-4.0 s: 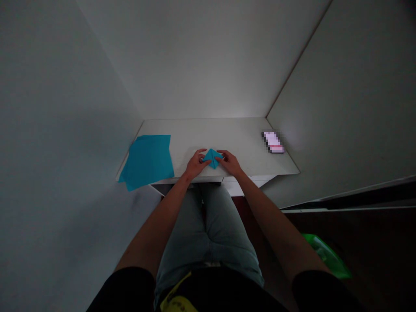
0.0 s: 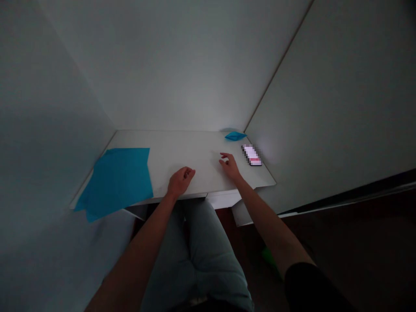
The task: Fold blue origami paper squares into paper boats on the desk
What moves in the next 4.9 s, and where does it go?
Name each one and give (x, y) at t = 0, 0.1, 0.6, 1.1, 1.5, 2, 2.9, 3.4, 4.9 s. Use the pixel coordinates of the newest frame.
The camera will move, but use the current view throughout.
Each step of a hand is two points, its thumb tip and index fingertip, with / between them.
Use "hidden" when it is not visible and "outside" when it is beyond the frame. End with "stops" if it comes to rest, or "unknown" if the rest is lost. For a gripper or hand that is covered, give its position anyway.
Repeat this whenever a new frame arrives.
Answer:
blue origami paper: (121, 181) (121, 181) (122, 177) (137, 168) (195, 163) (194, 172) (192, 167) (195, 177) (199, 176)
left hand: (193, 170)/(192, 175) (194, 170)/(192, 174) (138, 205)/(134, 190) (148, 181)/(154, 175) (201, 182)/(207, 181) (178, 203)/(177, 174) (177, 175)/(180, 165) (184, 178)/(182, 167) (196, 178)/(190, 171)
right hand: (220, 160)/(220, 153) (218, 166)/(217, 161) (215, 168)/(215, 167) (215, 168)/(215, 164) (209, 178)/(206, 164) unknown

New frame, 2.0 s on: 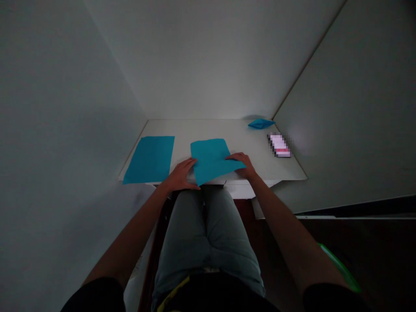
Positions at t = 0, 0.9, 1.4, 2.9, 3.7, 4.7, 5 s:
blue origami paper: (213, 159) (211, 155) (214, 164) (218, 164) (212, 171) (214, 160) (214, 159)
left hand: (197, 187)/(197, 161) (197, 162)/(200, 153) (204, 165)/(203, 155) (215, 166)/(209, 159) (204, 164)/(210, 164) (211, 171)/(211, 162) (208, 166)/(209, 163)

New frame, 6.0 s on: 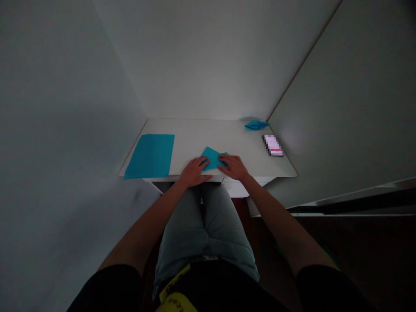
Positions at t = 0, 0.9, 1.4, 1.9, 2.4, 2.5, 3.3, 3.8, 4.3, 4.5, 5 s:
blue origami paper: (213, 159) (213, 162) (215, 170) (214, 172) (214, 171) (214, 171) (214, 175) (215, 153) stops
left hand: (210, 175)/(210, 161) (200, 157)/(199, 149) (198, 179)/(202, 168) (197, 171)/(199, 166) (199, 170)/(195, 162) (199, 170)/(194, 163) (196, 178)/(201, 171) (200, 157)/(199, 156) (205, 160)/(202, 157) (203, 158)/(202, 155) (200, 154)/(198, 158)
right hand: (218, 166)/(217, 159) (224, 157)/(226, 148) (227, 175)/(222, 165) (232, 170)/(227, 166) (229, 168)/(228, 158) (229, 167)/(228, 160) (231, 178)/(228, 171) (229, 159)/(230, 157) (227, 156)/(227, 152) (225, 157)/(226, 151) (224, 157)/(225, 152)

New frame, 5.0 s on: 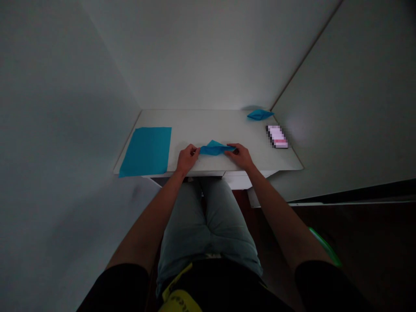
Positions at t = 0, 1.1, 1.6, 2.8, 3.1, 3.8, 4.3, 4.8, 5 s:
blue origami paper: (215, 148) (218, 148) (215, 151) (210, 151) (208, 154) (209, 157) (209, 170) (212, 154) (211, 156)
left hand: (200, 149)/(197, 153) (204, 155)/(202, 157) (204, 157)/(204, 151) (198, 151)/(200, 144) (196, 155)/(201, 152) (200, 154)/(204, 148) (203, 173)/(207, 163) (203, 154)/(202, 153) (200, 155)/(204, 152)
right hand: (225, 151)/(227, 145) (221, 147)/(225, 151) (218, 150)/(219, 151) (221, 152)/(217, 144) (216, 158)/(213, 152) (217, 152)/(213, 149) (215, 180)/(211, 164) (220, 154)/(223, 155) (222, 156)/(219, 152)

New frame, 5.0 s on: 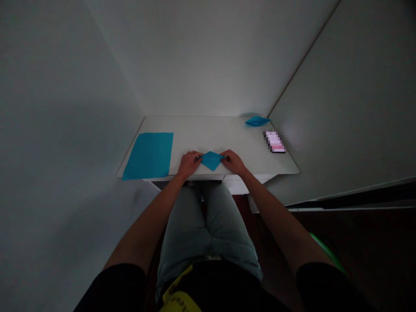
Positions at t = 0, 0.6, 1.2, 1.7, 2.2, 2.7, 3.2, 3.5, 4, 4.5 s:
left hand: (201, 159)/(204, 156) (203, 164)/(204, 155) (201, 156)/(202, 154) (202, 152)/(202, 154) (199, 155)/(203, 154) (206, 159)/(204, 157) (205, 154)/(205, 149) (210, 159)/(208, 152) stops

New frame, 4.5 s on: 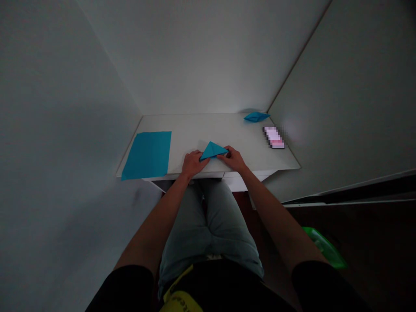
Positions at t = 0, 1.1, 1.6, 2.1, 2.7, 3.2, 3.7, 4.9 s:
left hand: (209, 158)/(206, 157) (211, 159)/(210, 152) (212, 160)/(212, 154) (209, 158)/(211, 151) (211, 156)/(213, 144) (213, 155)/(213, 151) (212, 151)/(213, 153) (212, 154)/(210, 154)
right hand: (217, 156)/(222, 154) (216, 157)/(219, 153) (216, 157)/(219, 154) (219, 158)/(218, 151) (220, 157)/(218, 149) (224, 152)/(220, 151) (220, 152)/(222, 154) (220, 155)/(221, 152)

